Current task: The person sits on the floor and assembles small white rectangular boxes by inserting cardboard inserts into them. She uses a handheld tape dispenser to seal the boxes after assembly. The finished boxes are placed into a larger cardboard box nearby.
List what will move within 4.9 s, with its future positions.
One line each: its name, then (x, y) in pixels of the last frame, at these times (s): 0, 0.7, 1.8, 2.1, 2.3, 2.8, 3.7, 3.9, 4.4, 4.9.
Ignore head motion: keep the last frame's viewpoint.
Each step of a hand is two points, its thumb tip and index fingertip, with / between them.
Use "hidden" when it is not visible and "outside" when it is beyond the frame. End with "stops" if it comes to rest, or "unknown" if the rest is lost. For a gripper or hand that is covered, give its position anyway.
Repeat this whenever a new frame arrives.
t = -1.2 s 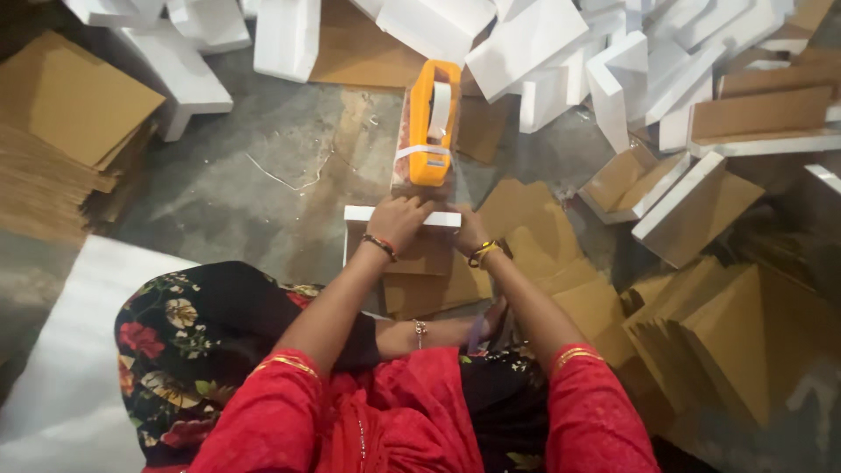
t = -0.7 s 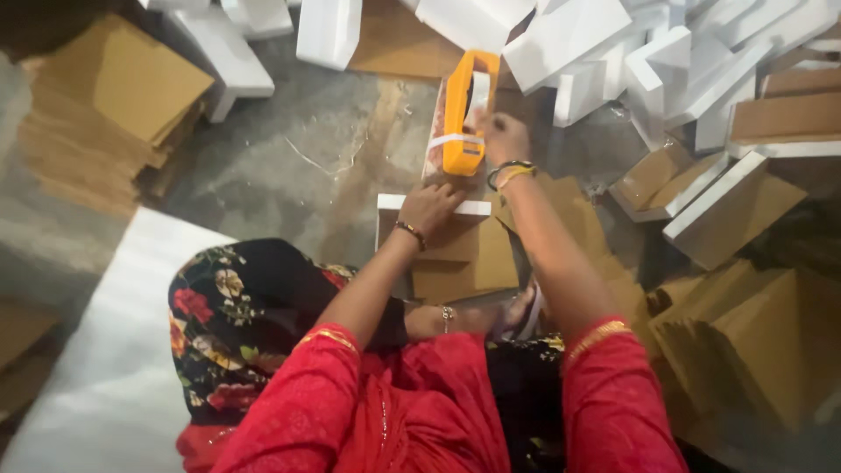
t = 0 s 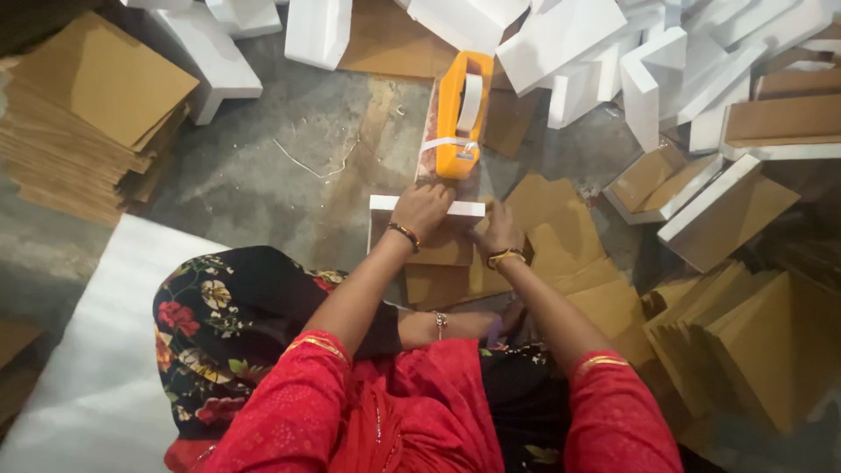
white foam corner piece with brown cardboard insert: (426, 225) (424, 225) (430, 225) (433, 221) (434, 216) (422, 221) (436, 229) (437, 226) (440, 221) (442, 215)
left hand: (442, 204)/(444, 202) (436, 198)/(436, 197) (450, 208)/(452, 202) (459, 220)/(465, 215) (455, 215)/(464, 207) (447, 213)/(437, 171) (445, 228)/(460, 217) (447, 227)/(460, 215) (454, 222)/(460, 199) (453, 221)/(466, 199)
right hand: (468, 229)/(488, 213) (454, 174)/(460, 173) (476, 197)/(465, 196) (476, 206)/(471, 196) (482, 197)/(475, 196) (464, 213)/(460, 215) (485, 133)/(497, 137) (471, 143)/(480, 148) (481, 231)/(485, 243) (479, 200)/(486, 190)

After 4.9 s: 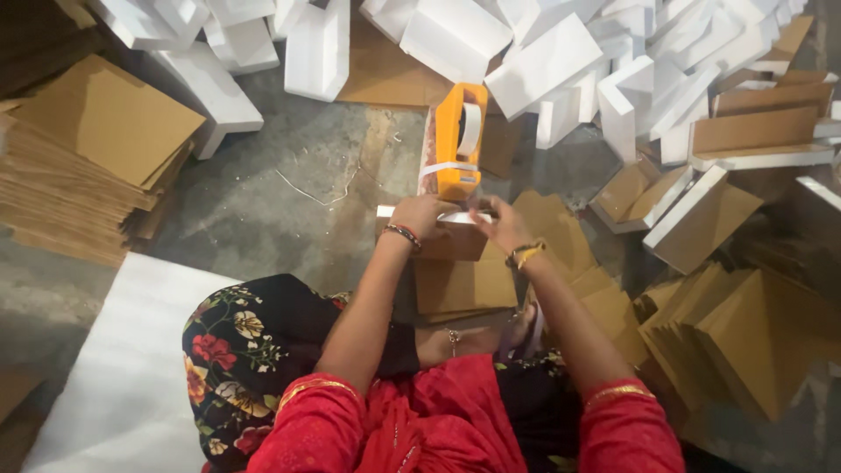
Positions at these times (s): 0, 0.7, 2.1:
white foam corner piece with brown cardboard insert: (434, 227) (436, 238) (457, 241)
left hand: (444, 233)/(456, 211) (444, 248)/(464, 241) (418, 227)/(421, 213)
right hand: (470, 212)/(475, 202) (490, 260)/(463, 240) (466, 147)/(467, 152)

